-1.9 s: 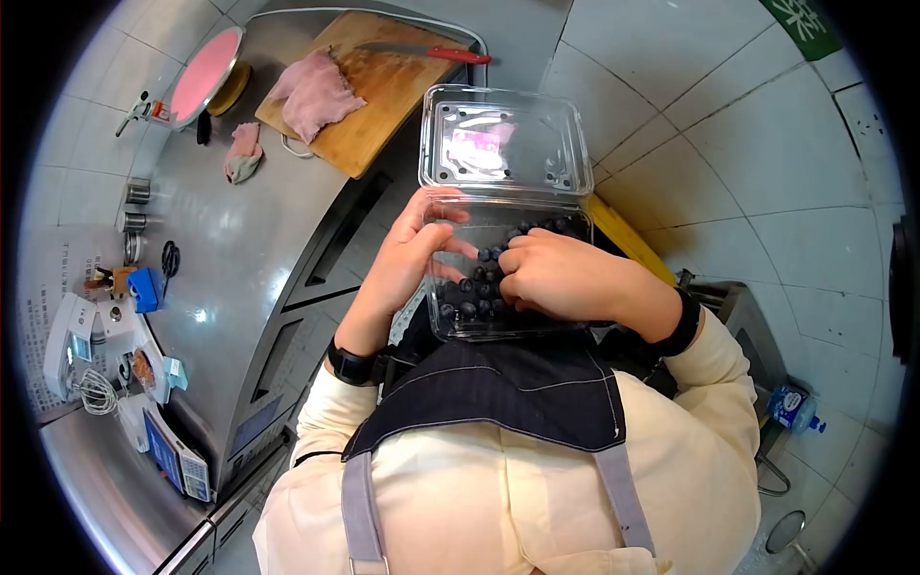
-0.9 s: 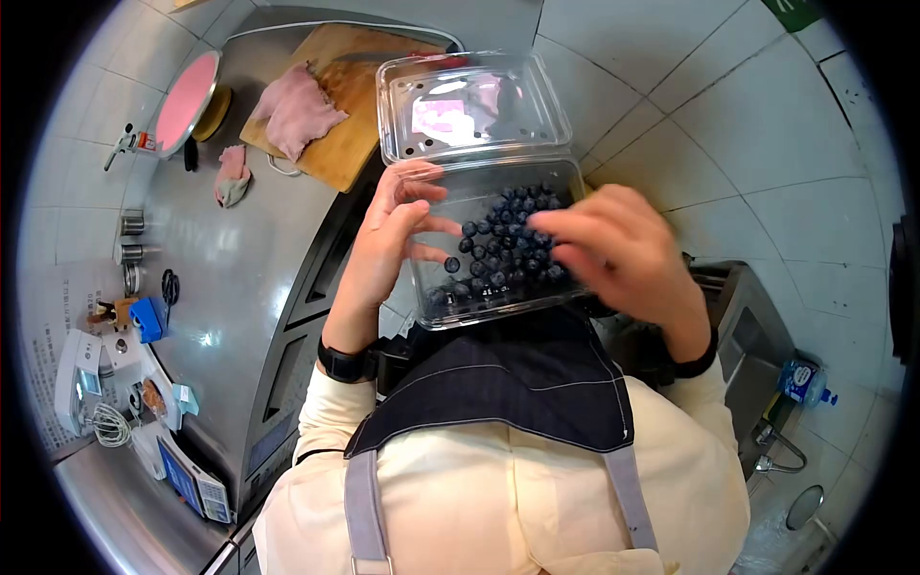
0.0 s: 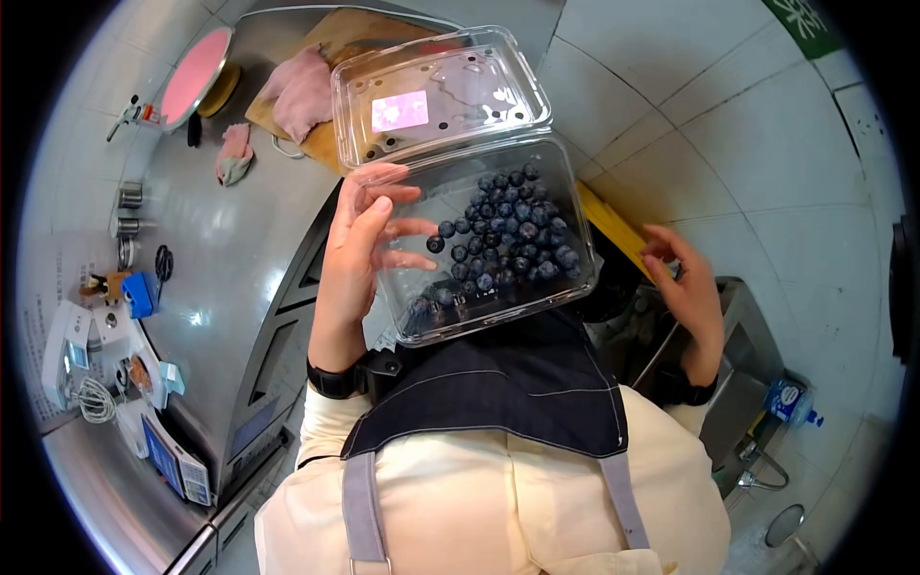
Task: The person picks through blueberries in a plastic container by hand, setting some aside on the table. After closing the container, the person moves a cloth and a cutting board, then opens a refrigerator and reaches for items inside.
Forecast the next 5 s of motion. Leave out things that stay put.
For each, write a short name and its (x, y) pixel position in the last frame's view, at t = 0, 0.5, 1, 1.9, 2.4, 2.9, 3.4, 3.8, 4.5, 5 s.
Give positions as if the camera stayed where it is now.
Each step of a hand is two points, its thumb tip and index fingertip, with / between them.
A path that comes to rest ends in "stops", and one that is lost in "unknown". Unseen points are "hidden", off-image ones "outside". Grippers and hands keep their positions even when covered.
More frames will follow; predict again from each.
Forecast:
clear plastic blueberry container: (474, 201) (466, 195) (469, 201) (445, 189) (450, 194) (473, 197) (490, 202) (475, 209) (476, 204) (489, 207)
blueberry: hidden hidden hidden hidden hidden hidden hidden (531, 235) (471, 265) hidden
left hand: (386, 192)/(397, 162) (373, 196)/(387, 161) (371, 204)/(387, 164) (362, 198)/(375, 164) (359, 202)/(372, 164) (388, 191)/(403, 160) (411, 188)/(427, 156) (401, 192)/(414, 160) (403, 193)/(417, 163) (414, 192)/(429, 159)
right hand: (645, 261)/(648, 224) (617, 256)/(598, 227) (692, 219)/(696, 194) (529, 203)/(523, 205) (604, 252)/(606, 234) (638, 248)/(634, 219) (492, 251)/(496, 248) (528, 231)/(506, 209) (484, 272)/(484, 253) (451, 275)/(439, 266)

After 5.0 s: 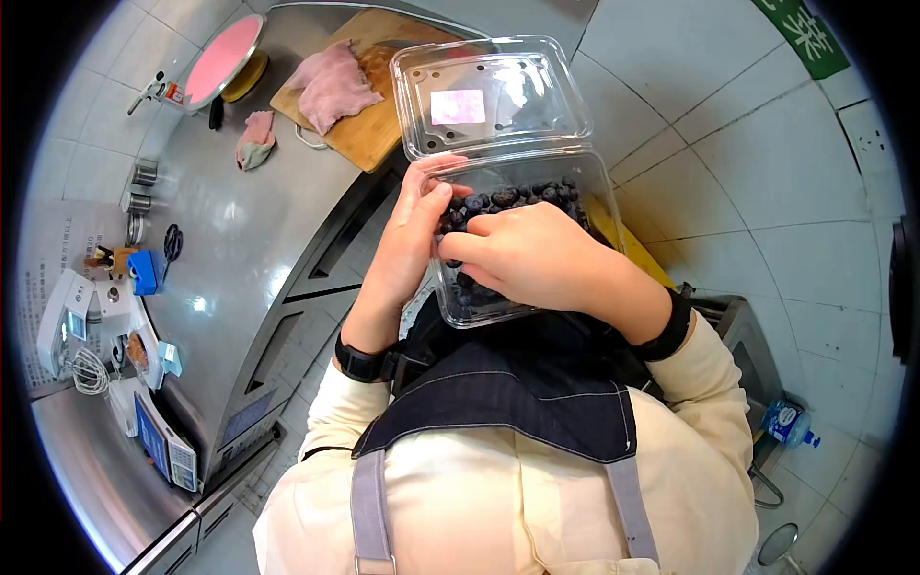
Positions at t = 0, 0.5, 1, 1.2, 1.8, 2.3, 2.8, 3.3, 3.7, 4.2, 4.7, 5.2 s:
clear plastic blueberry container: (515, 201) (490, 194) (512, 180) (534, 190) (506, 196) (491, 198) (518, 195) (521, 198) (502, 195) (498, 193) (510, 193) (484, 192)
left hand: (446, 181)/(460, 152) (420, 181)/(433, 152) (446, 160)/(457, 136) (472, 165)/(485, 139) (447, 182)/(455, 158) (419, 186)/(433, 158) (437, 169)/(454, 145) (444, 170)/(461, 148) (435, 175)/(455, 155) (427, 173)/(447, 154) (441, 175)/(460, 152) (399, 177)/(419, 154)
right hand: (473, 266)/(462, 255) (643, 258)/(645, 228) (656, 239)/(657, 215) (517, 276)/(518, 259) (473, 285)/(468, 271) (652, 287)/(660, 265) (671, 234)/(672, 218) (477, 229)/(479, 218) (470, 223)/(462, 208) (570, 189)/(551, 190) (466, 240)/(461, 228) (664, 284)/(670, 267)

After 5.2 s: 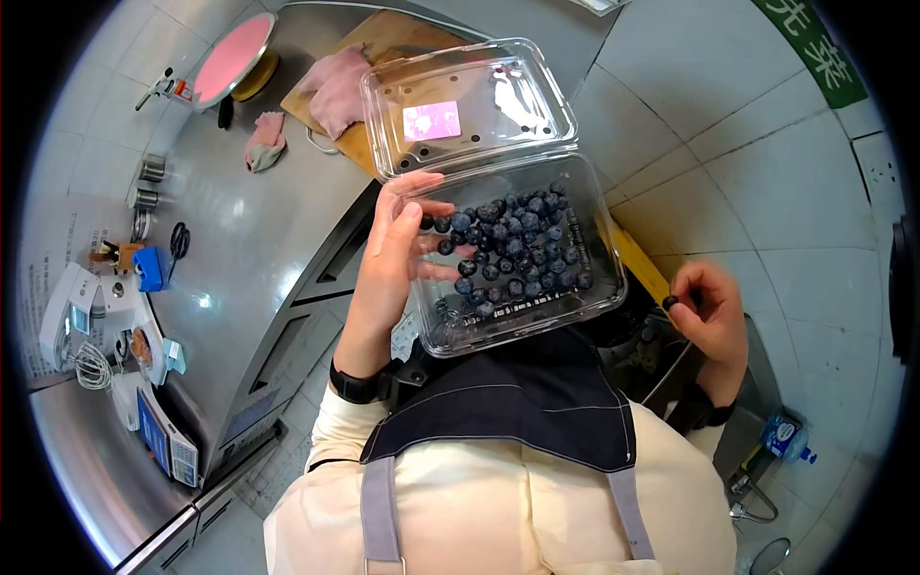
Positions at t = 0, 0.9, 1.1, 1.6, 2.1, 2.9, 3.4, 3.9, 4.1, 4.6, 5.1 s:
clear plastic blueberry container: (499, 214) (540, 218) (529, 232) (524, 220) (541, 229) (536, 218) (560, 230) (541, 231) (541, 230) (552, 231) (550, 235)
blueberry: hidden hidden hidden hidden hidden hidden hidden (597, 255) (694, 273) hidden hidden
left hand: (415, 197)/(433, 172) (473, 196)/(486, 167) (450, 209)/(463, 178) (443, 198)/(460, 170) (463, 205)/(478, 172) (453, 196)/(471, 165) (488, 211)/(504, 175) (465, 207)/(479, 172) (462, 203)/(477, 174) (478, 199)/(490, 174) (481, 206)/(496, 176)
right hand: (670, 308)/(677, 292) (550, 234)/(557, 226) (605, 284)/(616, 256) (662, 307)/(668, 286) (550, 272)/(552, 251) (661, 325)/(659, 303) (548, 261)/(567, 254) (597, 272)/(604, 246) (690, 278)/(691, 255) (666, 292)/(671, 274) (532, 290)/(551, 273)

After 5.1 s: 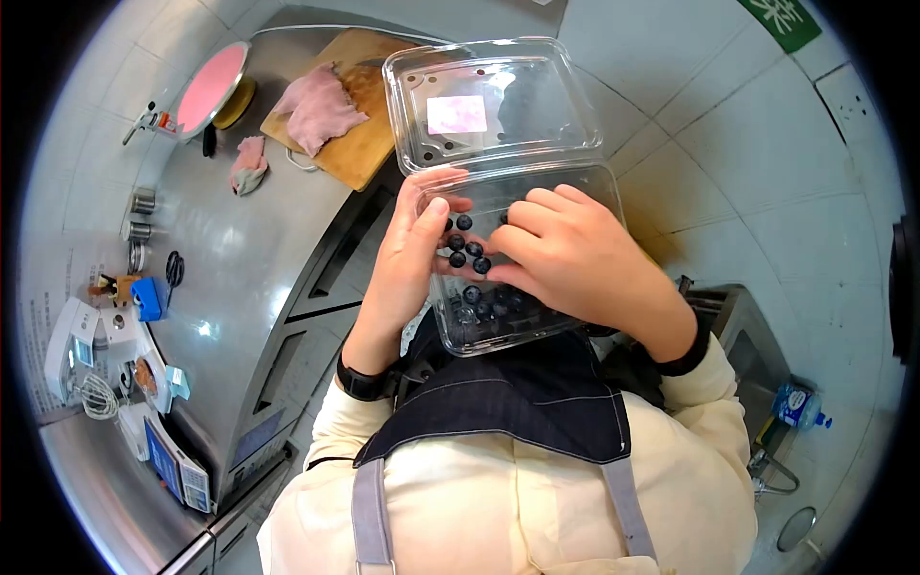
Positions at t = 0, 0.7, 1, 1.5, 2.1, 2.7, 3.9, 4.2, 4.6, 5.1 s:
clear plastic blueberry container: (513, 216) (474, 205) (498, 203) (486, 208) (489, 204) (491, 200) (483, 202) (474, 204) (472, 206) (483, 207)
left hand: (441, 195)/(456, 167) (391, 199)/(407, 170) (411, 188)/(430, 162) (399, 196)/(416, 169) unknown
right hand: (502, 272)/(518, 252) (653, 305)/(652, 286) (674, 267)/(668, 244) (675, 271)/(673, 230) (693, 250)/(686, 223) (539, 218)/(532, 199) (608, 231)/(578, 206) (543, 266)/(515, 234) (624, 218)/(613, 188) (543, 205)/(544, 204)

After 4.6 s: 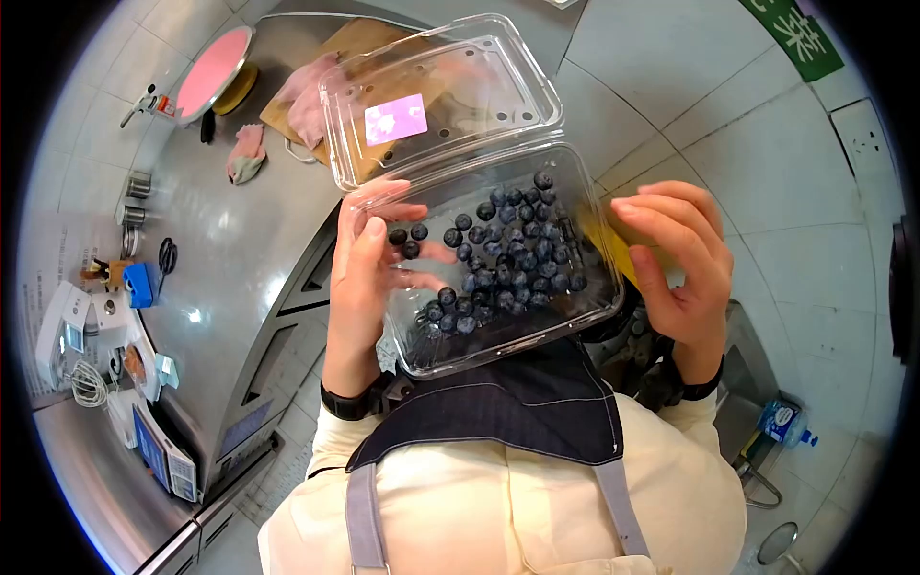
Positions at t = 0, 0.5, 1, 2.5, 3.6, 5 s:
clear plastic blueberry container: (476, 216) (487, 218) (488, 222) (492, 217) (488, 215) (502, 220)
blueberry: hidden hidden (538, 224) (680, 220) hidden hidden
left hand: (378, 211)/(399, 176) (393, 208)/(412, 174) (396, 214)/(415, 181) (387, 206)/(407, 175) (386, 206)/(407, 171) (405, 208)/(426, 175)
right hand: (631, 239)/(624, 210) (548, 218)/(550, 217) (552, 216)/(555, 217) (705, 218)/(666, 188) (662, 248)/(671, 214) (613, 265)/(611, 249)

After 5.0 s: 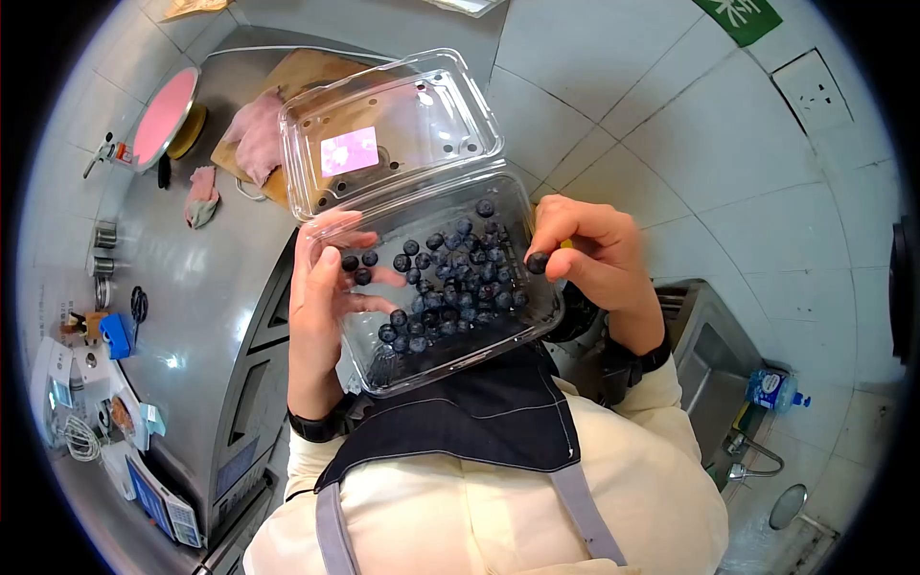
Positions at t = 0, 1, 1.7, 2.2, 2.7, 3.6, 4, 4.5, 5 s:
clear plastic blueberry container: (428, 240) (424, 240) (415, 249) (424, 236) (434, 235) (421, 232) (446, 239) (407, 240) (451, 252)
blueberry: hidden hidden (510, 270) (600, 290) hidden hidden hidden hidden hidden
left hand: (332, 242)/(353, 206) (325, 242)/(348, 206) (332, 246)/(350, 213) (333, 234)/(354, 201) (347, 235)/(362, 201) (327, 231)/(349, 198) (359, 232)/(377, 198) (322, 245)/(340, 210) (369, 241)/(386, 205)
right hand: (539, 270)/(538, 253) (526, 247)/(507, 233) (525, 269)/(520, 256) (609, 298)/(611, 272) (498, 257)/(507, 250) (614, 272)/(613, 245) (500, 264)/(498, 247) (620, 289)/(620, 263) (480, 289)/(482, 287)

